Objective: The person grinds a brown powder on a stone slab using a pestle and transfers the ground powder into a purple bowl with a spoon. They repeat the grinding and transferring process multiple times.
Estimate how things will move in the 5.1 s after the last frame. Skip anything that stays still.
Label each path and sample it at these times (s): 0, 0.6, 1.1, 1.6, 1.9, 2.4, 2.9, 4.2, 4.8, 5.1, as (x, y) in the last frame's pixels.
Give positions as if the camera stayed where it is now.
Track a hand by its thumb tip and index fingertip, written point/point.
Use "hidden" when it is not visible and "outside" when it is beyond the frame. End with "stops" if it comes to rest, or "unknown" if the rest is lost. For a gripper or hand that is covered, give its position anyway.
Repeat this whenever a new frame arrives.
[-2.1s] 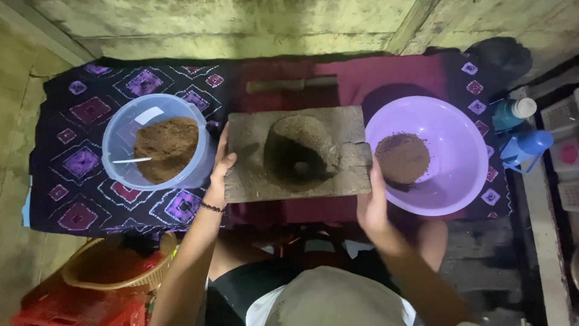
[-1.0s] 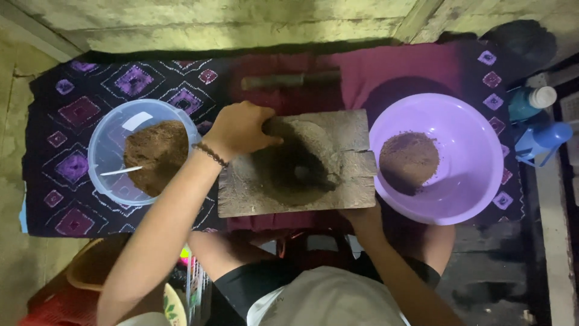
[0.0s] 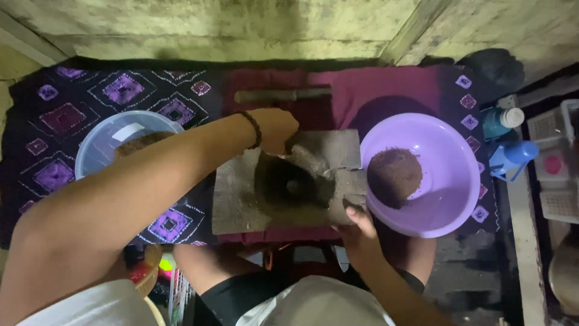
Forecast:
rectangular stone mortar slab: (289, 182) (288, 201) (290, 205) (291, 198) (292, 197) (290, 202) stops
metal spoon: (306, 196) (306, 196) (306, 196) (306, 196) (306, 196) (306, 196) (307, 218) (285, 197) (98, 156) (97, 163)
left hand: (286, 152)/(272, 148) (275, 161)/(268, 160) (286, 170)/(270, 165) (293, 165)/(277, 154) (291, 161)/(274, 161) (292, 177)/(292, 168) (323, 243)/(330, 225) (280, 184)/(281, 174) (53, 149)/(58, 156) (68, 159)/(63, 165)
right hand: (348, 211)/(339, 197) (346, 231)/(357, 201) (348, 234)/(346, 202) (353, 229)/(347, 203) (356, 228)/(345, 209) (351, 226)/(355, 214) (347, 188)/(363, 161) (275, 140)/(294, 149) (283, 158)/(280, 150) (280, 155)/(276, 149)

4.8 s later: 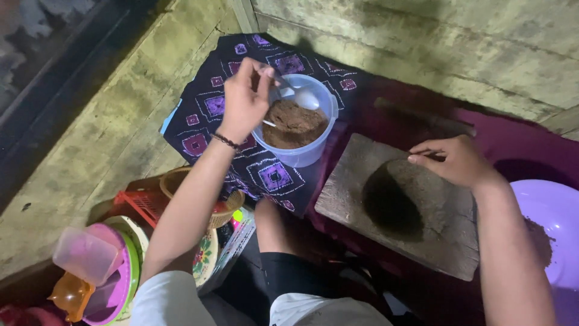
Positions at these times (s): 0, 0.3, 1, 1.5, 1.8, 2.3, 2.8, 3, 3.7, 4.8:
metal spoon: (289, 88) (274, 97) (274, 104) (273, 101) (306, 104) (384, 163) (383, 170) (353, 136) (279, 107) (274, 103)
left hand: (271, 69)/(270, 76) (262, 85)/(256, 88) (256, 94)/(258, 97) (257, 85)/(254, 92) (285, 81)/(277, 91) (371, 143)/(361, 152) (369, 178)/(369, 180) (335, 125)/(325, 137) (274, 99)/(269, 102) (258, 91)/(257, 95)
right hand: (411, 160)/(409, 153) (410, 156)/(406, 150) (410, 155)/(407, 149) (410, 156)/(407, 148) (411, 156)/(409, 147) (426, 142)/(421, 137) (428, 146)/(422, 142) (426, 143)/(422, 142) (421, 143)/(421, 139) (423, 144)/(418, 139)

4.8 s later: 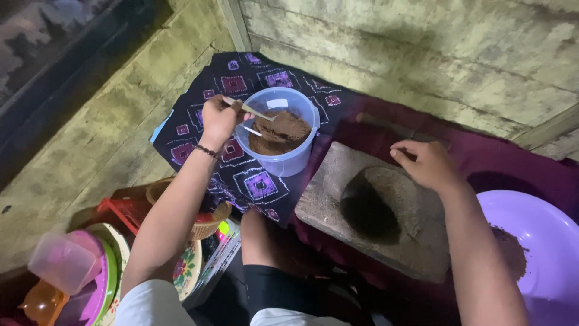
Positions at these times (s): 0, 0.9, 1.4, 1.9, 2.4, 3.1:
metal spoon: (258, 113) (357, 160) (377, 182) (360, 177) (275, 109) (282, 130)
left hand: (243, 101)/(242, 104) (334, 137)/(331, 143) (360, 181)/(347, 189) (342, 177)/(337, 182) (247, 93)/(242, 103) (283, 124)/(279, 125)

